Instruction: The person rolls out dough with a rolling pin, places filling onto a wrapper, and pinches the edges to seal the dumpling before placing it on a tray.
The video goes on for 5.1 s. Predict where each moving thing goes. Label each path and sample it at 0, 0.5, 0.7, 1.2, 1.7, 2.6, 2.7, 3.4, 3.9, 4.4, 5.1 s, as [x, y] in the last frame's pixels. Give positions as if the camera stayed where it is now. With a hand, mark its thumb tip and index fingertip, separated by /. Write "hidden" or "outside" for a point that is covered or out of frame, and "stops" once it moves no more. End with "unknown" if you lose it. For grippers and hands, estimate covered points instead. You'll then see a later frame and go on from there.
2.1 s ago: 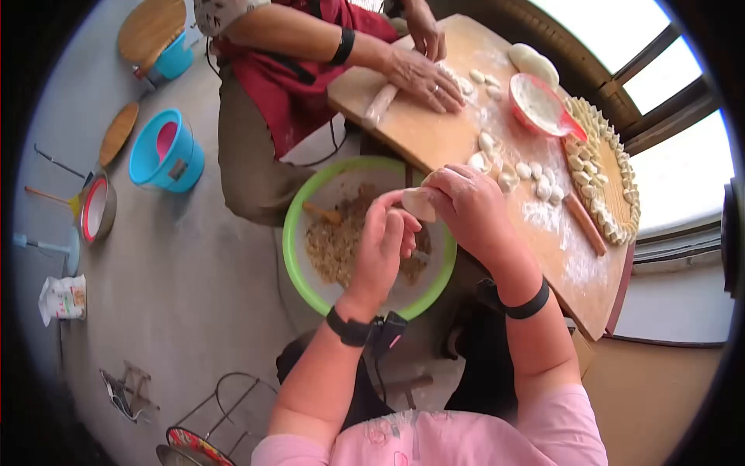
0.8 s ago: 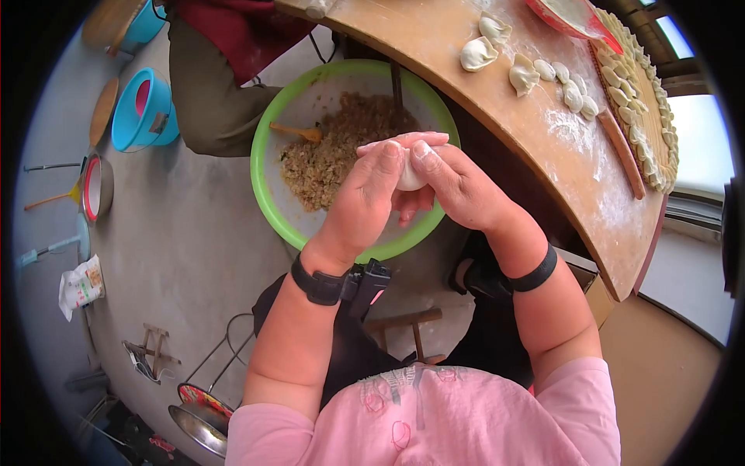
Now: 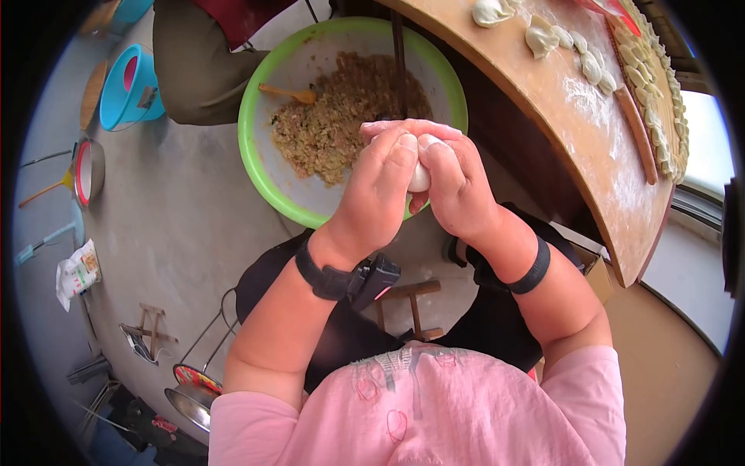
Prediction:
white dumpling: [417, 170] [414, 139] [423, 151] [570, 91] stops
white dumpling: [491, 12] [491, 12] [491, 12] [491, 12] [491, 12] [400, 98] [413, 108] [421, 126] [417, 161] [418, 164] [413, 138]
left hand: [404, 138]/[439, 142] [315, 100]/[428, 94] [348, 103]/[434, 94] [369, 84]/[459, 116] [347, 78]/[446, 112] [354, 73]/[412, 73] [381, 78]/[424, 75] [400, 90]/[451, 94] [398, 108]/[452, 123] [399, 115]/[449, 130] [301, 86]/[414, 84]
right hand: [425, 138]/[377, 145] [457, 97]/[407, 125] [434, 133]/[427, 137] [587, 84]/[580, 85] [543, 40]/[539, 20] [413, 86]/[385, 103] [420, 79]/[389, 119] [431, 89]/[397, 138] [416, 113]/[380, 146] [421, 122]/[382, 143] [422, 139]/[414, 112]

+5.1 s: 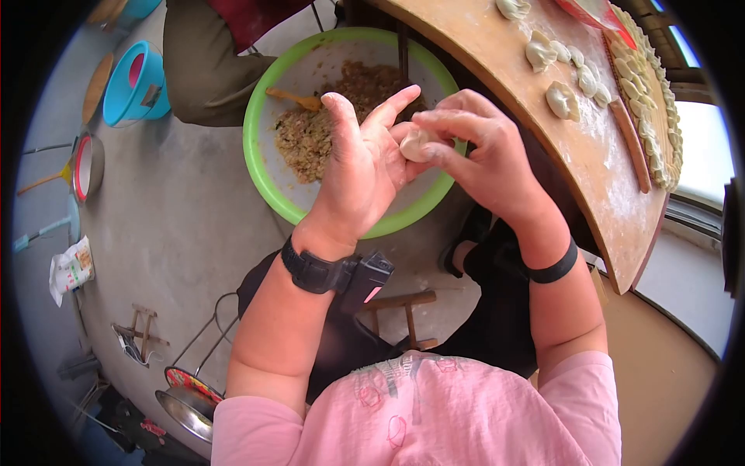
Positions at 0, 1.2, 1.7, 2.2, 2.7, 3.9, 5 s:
white dumpling: [419, 144] hidden hidden hidden [592, 140] stops
white dumpling: [512, 7] [512, 7] [512, 7] [512, 7] [426, 93] [436, 143] [426, 153]
left hand: [315, 90]/[420, 94] [374, 91]/[451, 122] [372, 92]/[440, 117] [362, 81]/[430, 103] [417, 105]/[425, 66] [422, 107]/[465, 125] [334, 98]/[441, 114]
right hand: [427, 146]/[420, 120] [600, 137]/[597, 121] [561, 84]/[561, 72] outside/[524, 4] [442, 108]/[449, 90] [449, 112]/[426, 172] [478, 108]/[405, 162]

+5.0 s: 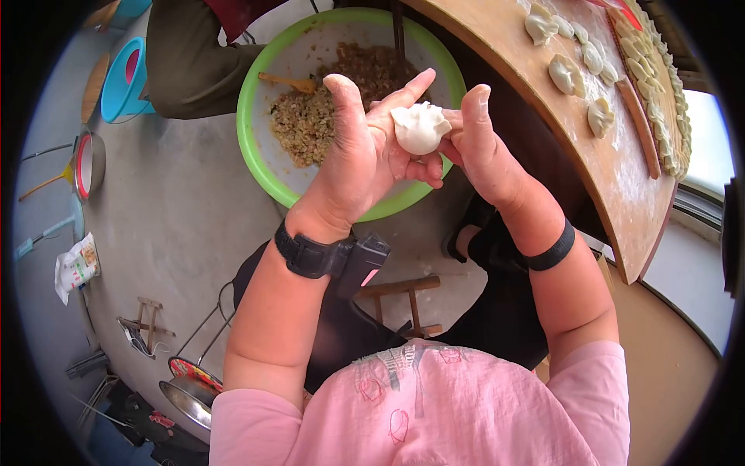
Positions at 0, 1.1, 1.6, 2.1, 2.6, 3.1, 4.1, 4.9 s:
white dumpling: [420, 128] [415, 112] [430, 101] [454, 111] [623, 169] [620, 166] [659, 103] [662, 105]
left hand: [316, 72]/[436, 88] [312, 72]/[431, 70] [320, 71]/[435, 67] [367, 57]/[491, 60] [433, 72]/[515, 102] [472, 93]/[517, 127] [478, 83]/[508, 110] [477, 86]/[503, 110]
right hand: [473, 77]/[398, 139] [440, 107]/[438, 99] [460, 87]/[449, 78] [489, 118]/[497, 114] [662, 165]/[648, 170] [633, 167]/[627, 161] [664, 102]/[660, 103] [671, 102]/[668, 105]

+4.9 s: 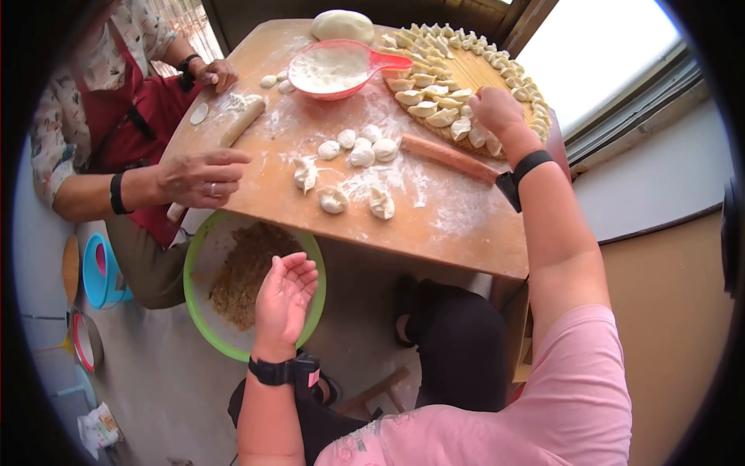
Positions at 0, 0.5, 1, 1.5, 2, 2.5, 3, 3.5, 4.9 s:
white dumpling: [333, 200] [333, 200] [333, 200] [333, 200] [331, 200] [483, 106] [504, 120] hidden hidden
white dumpling: [382, 203] [382, 204] [499, 110] [493, 114] hidden hidden hidden hidden hidden
white dumpling: [305, 176] [305, 176] [305, 176] [305, 176] [305, 176] [305, 176] [305, 176] [305, 176] [516, 116]
left hand: [273, 257]/[300, 257] [271, 261]/[299, 260] [271, 262]/[297, 261] [273, 258]/[299, 257] [270, 261]/[298, 259] [275, 259]/[301, 259] [287, 250]/[311, 251] [282, 253]/[307, 253] [294, 248]/[317, 251]
right hand: [473, 99]/[478, 101] [384, 199]/[382, 187] [501, 103]/[500, 97] [493, 108]/[496, 104] [328, 192]/[336, 184] [489, 93]/[488, 94] [501, 111]/[504, 114] [421, 112]/[423, 114] [516, 113]/[517, 117]

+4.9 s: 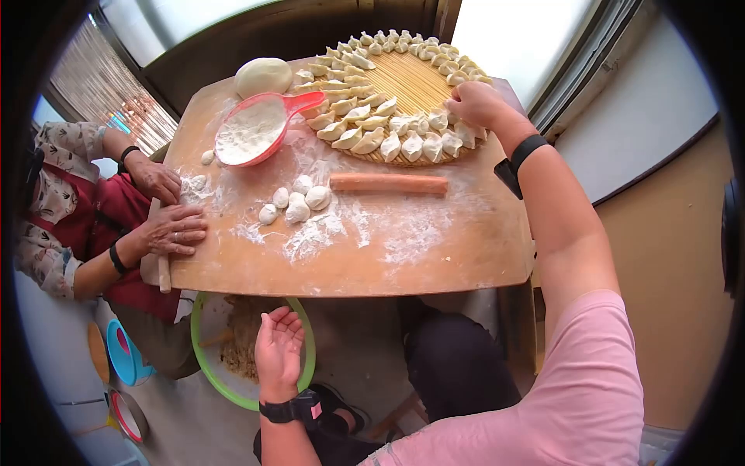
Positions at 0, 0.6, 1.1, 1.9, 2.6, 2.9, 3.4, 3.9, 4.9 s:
reddish wooden rolling pin: [389, 183] [389, 183] [389, 183] [389, 183] [405, 188] [424, 217] [429, 231] [416, 234] [411, 257]
small round piece of dough: hidden hidden hidden hidden [308, 249] [315, 246] [326, 241] [363, 245] [360, 259]
left hand: [261, 314]/[283, 310] [268, 310]/[290, 308] [270, 309]/[291, 307] [268, 313]/[291, 306] [322, 294]/[306, 271] [315, 244]/[296, 231] [319, 239]/[309, 235] [365, 237]/[356, 235] [348, 244]/[349, 239]
right hand: [451, 104]/[457, 107] [450, 103]/[457, 107] [446, 104]/[457, 105] [279, 225]/[267, 211] [422, 204]/[409, 186] [444, 225]/[431, 209] [433, 246]/[419, 229] [402, 232]/[392, 206] [382, 250]/[368, 214]

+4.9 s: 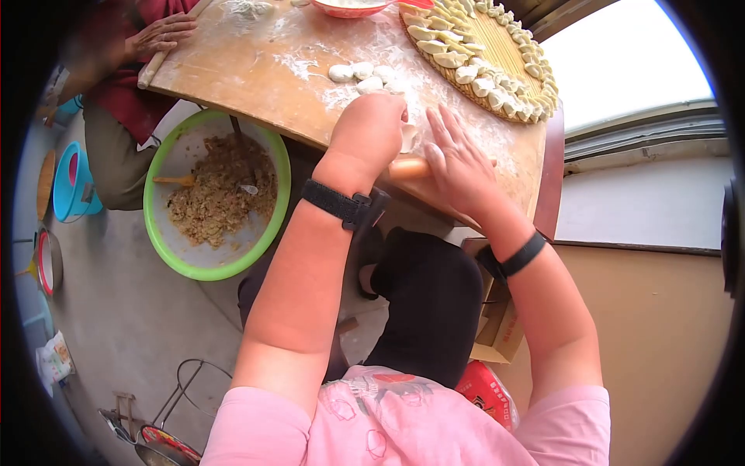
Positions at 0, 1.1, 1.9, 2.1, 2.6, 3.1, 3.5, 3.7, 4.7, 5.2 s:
reddish wooden rolling pin: [442, 168] [445, 158] [446, 167] [444, 171] [438, 169] [434, 168] [444, 179] [453, 179] [438, 180] [435, 177]
small round piece of dough: [409, 136] [423, 135] [425, 145] [424, 150] [413, 144] [410, 143] [399, 114] [431, 138] [421, 141] [416, 144]
left hand: [401, 119]/[401, 117] [417, 135]/[407, 135] [417, 136]/[411, 134] [412, 139]/[407, 138] [401, 129]/[397, 129] [399, 134]/[394, 130] [393, 109]/[387, 106] [424, 127]/[424, 119] [411, 128]/[409, 122] [408, 129]/[402, 123]
right hand: [428, 143]/[431, 107] [434, 121]/[437, 87] [434, 140]/[443, 107] [436, 141]/[443, 107] [427, 138]/[436, 103] [421, 134]/[432, 99] [446, 162]/[452, 123] [461, 158]/[466, 119] [436, 157]/[443, 120] [432, 148]/[442, 112]

